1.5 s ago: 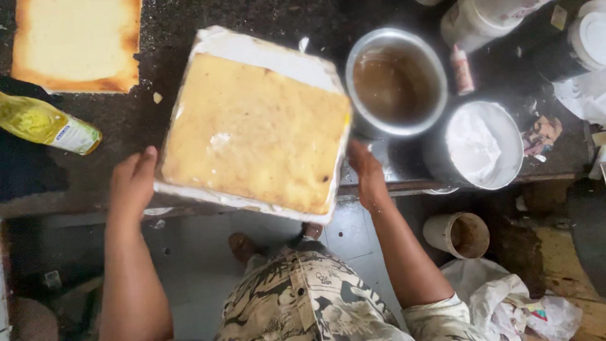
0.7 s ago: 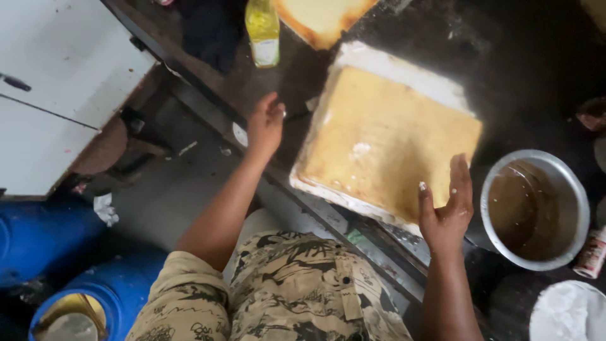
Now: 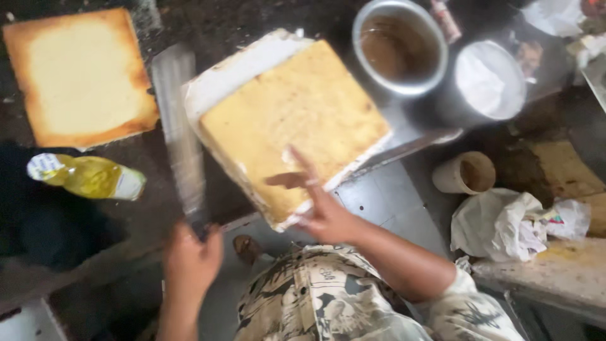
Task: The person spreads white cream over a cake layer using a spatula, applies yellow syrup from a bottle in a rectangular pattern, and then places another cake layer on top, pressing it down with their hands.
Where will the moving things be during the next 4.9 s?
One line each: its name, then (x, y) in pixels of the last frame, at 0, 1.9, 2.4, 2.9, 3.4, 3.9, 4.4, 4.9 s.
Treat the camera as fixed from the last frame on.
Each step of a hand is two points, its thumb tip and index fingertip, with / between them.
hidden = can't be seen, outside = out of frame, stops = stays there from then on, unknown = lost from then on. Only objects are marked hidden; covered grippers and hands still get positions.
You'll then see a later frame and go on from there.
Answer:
square cake layer on white board: (287, 128) (307, 132) (307, 132) (307, 132) (307, 132) (255, 146) (244, 164) (248, 162)
long metal spatula with black handle: (183, 147) (345, 112) (347, 125) (348, 137) (391, 127) (336, 106) (298, 152) (299, 153)
metal container of white cream: (483, 83) hidden outside outside (220, 11) (195, 59) stops
right hand: (289, 213)/(298, 155) (388, 127)/(369, 112) (381, 33)/(358, 13) (386, 164)/(368, 145) (422, 156)/(413, 135) (369, 134)/(356, 116) (334, 160)/(327, 156) (334, 165)/(325, 157)

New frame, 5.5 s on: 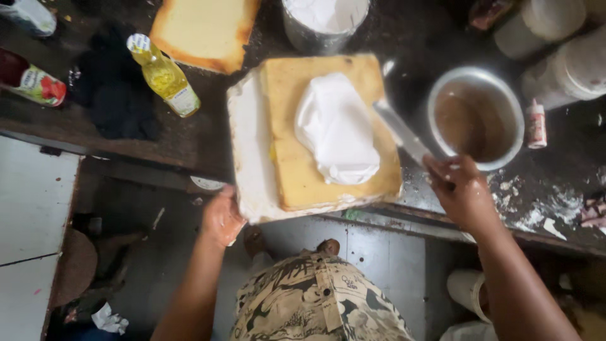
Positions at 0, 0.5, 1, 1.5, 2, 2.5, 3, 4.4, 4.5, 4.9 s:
square cake layer on white board: (315, 135) (324, 142) (332, 149) (342, 149) (342, 147) (329, 142) (329, 119) (337, 112) (335, 112) (328, 107)
long metal spatula with black handle: (412, 142) (403, 150) (426, 183) (405, 175) (390, 189) (445, 153) (429, 150) (432, 146) (431, 144) (397, 130)
left hand: (236, 197)/(242, 192) (295, 231)/(299, 230) (255, 204)/(267, 198) (298, 232)/(305, 234) (323, 243)/(330, 240) (307, 220)/(309, 194) (314, 195)/(314, 184) (318, 195)/(323, 189) (319, 197)/(323, 191) (325, 196)/(326, 194)
right hand: (428, 179)/(426, 159) (419, 185)/(415, 171) (448, 226)/(449, 207) (417, 211)/(408, 204) (419, 215)/(412, 206) (453, 197)/(454, 173) (439, 189)/(439, 167) (440, 185)/(448, 172) (440, 180)/(444, 166) (408, 174)/(400, 159)

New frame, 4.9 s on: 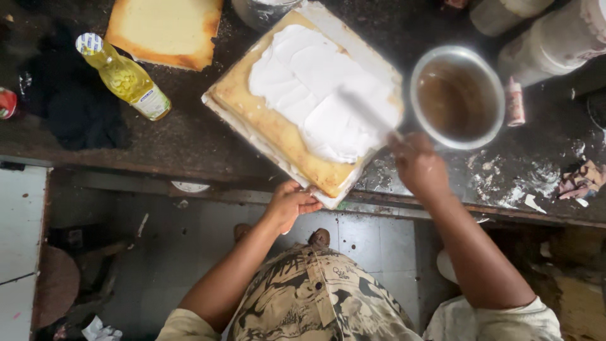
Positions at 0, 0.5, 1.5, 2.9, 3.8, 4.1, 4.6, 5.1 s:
square cake layer on white board: (308, 102) (322, 124) (322, 124) (322, 124) (316, 125) (322, 120) (300, 111) (290, 118)
long metal spatula with black handle: (377, 121) (413, 120) outside outside (363, 171) (383, 156) (396, 192) (378, 129)
metal container of white cream: (263, 11) (263, 11) (570, 118) (558, 179) stops
aluminium pot of brown syrup: (456, 98) (456, 98) (456, 98) (495, 87) (471, 97) stops
left hand: (311, 192)/(312, 191) (242, 81)/(240, 79) (514, 89)/(516, 85) (462, 124)/(452, 119) (280, 206)/(286, 199) (312, 209)/(318, 208) (235, 204)/(256, 192) (287, 211)/(297, 209)
right hand: (391, 165)/(381, 150) (419, 160)/(422, 140) (593, 300)/outside (596, 223)/outside (381, 214)/(384, 201) (391, 198)/(394, 193) (392, 222)/(395, 205) (396, 172)/(394, 159)

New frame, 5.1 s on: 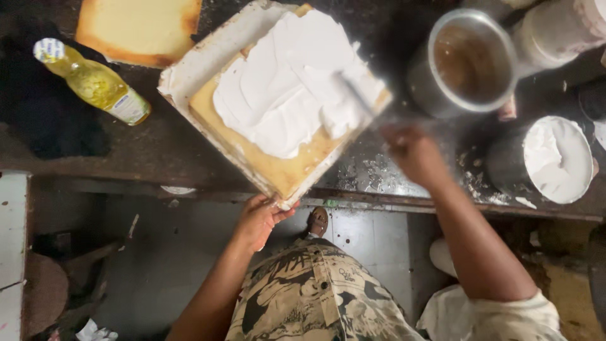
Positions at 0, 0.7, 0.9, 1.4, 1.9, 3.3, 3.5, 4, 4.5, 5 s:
square cake layer on white board: (276, 99) (273, 100) (270, 104) (270, 104) (281, 120) (295, 119) (297, 117) (300, 113) (300, 115) (300, 108)
long metal spatula with black handle: (367, 107) (325, 143) (342, 126) (373, 164) (327, 163) (334, 145) (348, 130) (380, 110) (366, 160) (367, 137)
left hand: (276, 195)/(286, 193) (293, 196)/(297, 198) (305, 197)/(311, 198) (201, 201)/(207, 213) (259, 212)/(258, 218) (266, 209)/(270, 200) (279, 209)/(282, 201) (309, 216)/(308, 209) (269, 209)/(271, 200) (307, 204)/(307, 204)
right hand: (386, 151)/(384, 138) (354, 176)/(348, 167) (368, 154)/(371, 143) (381, 208)/(381, 189) (363, 182)/(359, 180) (361, 184)/(357, 173) (368, 168)/(364, 162) (396, 164)/(395, 153) (380, 198)/(375, 177) (380, 184)/(375, 175)

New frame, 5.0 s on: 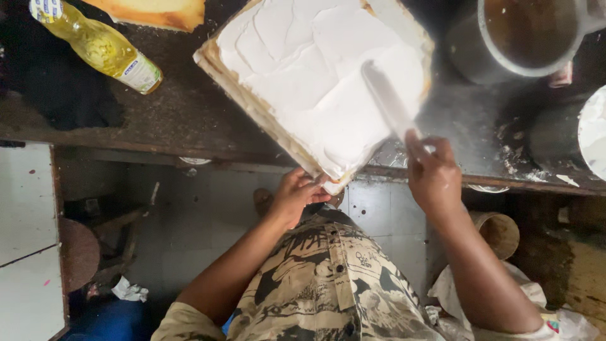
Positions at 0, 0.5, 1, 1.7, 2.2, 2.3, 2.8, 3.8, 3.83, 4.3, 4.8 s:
square cake layer on white board: (320, 76) (322, 69) (305, 68) (296, 73) (290, 72) (290, 72) (290, 72) (285, 70) (284, 69) (284, 74) (284, 74)
long metal spatula with black handle: (393, 109) (421, 115) (379, 107) (374, 93) (416, 73) (420, 83) (439, 139) (384, 60) (377, 59) (333, 57) (346, 89)
left hand: (324, 179)/(323, 179) (327, 174)/(329, 170) (257, 162)/(272, 157) (302, 174)/(305, 178) (318, 196)/(318, 200) (329, 213)/(332, 203) (321, 214)/(310, 210) (268, 163)/(282, 167) (266, 162)/(280, 167) (238, 147)/(246, 152) (249, 159)/(258, 164)
right hand: (403, 161)/(399, 152) (437, 162)/(440, 148) (403, 152)/(400, 136) (393, 141)/(391, 129) (416, 124)/(420, 103) (410, 132)/(407, 110) (437, 98)/(441, 85) (412, 105)/(420, 88) (410, 101)/(417, 83) (372, 87)/(376, 76) (386, 126)/(387, 120)

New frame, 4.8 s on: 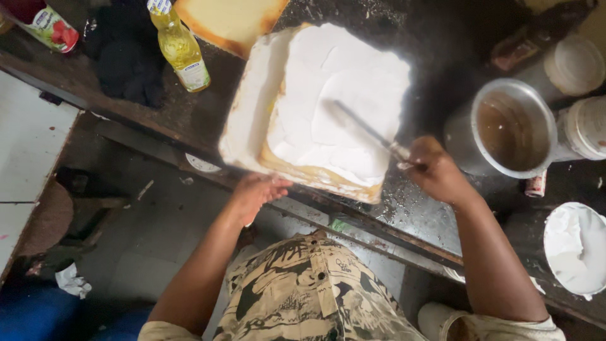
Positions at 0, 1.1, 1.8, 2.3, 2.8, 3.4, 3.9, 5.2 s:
square cake layer on white board: (317, 112) (331, 125) (345, 130) (352, 129) (354, 130) (364, 127) (359, 122) (363, 110)
long metal spatula with black handle: (374, 135) (375, 146) (380, 160) (344, 180) (421, 136) (422, 190) (353, 184) (316, 160)
left hand: (272, 175)/(277, 181) (283, 196)/(285, 196) (289, 184)/(296, 182) (324, 201)/(323, 200) (340, 208)/(343, 209) (283, 183)/(293, 181) (326, 202)/(330, 196) (268, 158)/(275, 151)
right hand: (402, 174)/(403, 169) (402, 181)/(398, 175) (393, 199)/(400, 194) (362, 227)/(362, 219) (424, 186)/(425, 183) (424, 231)/(431, 231) (377, 222)/(377, 216) (342, 160)/(330, 150)

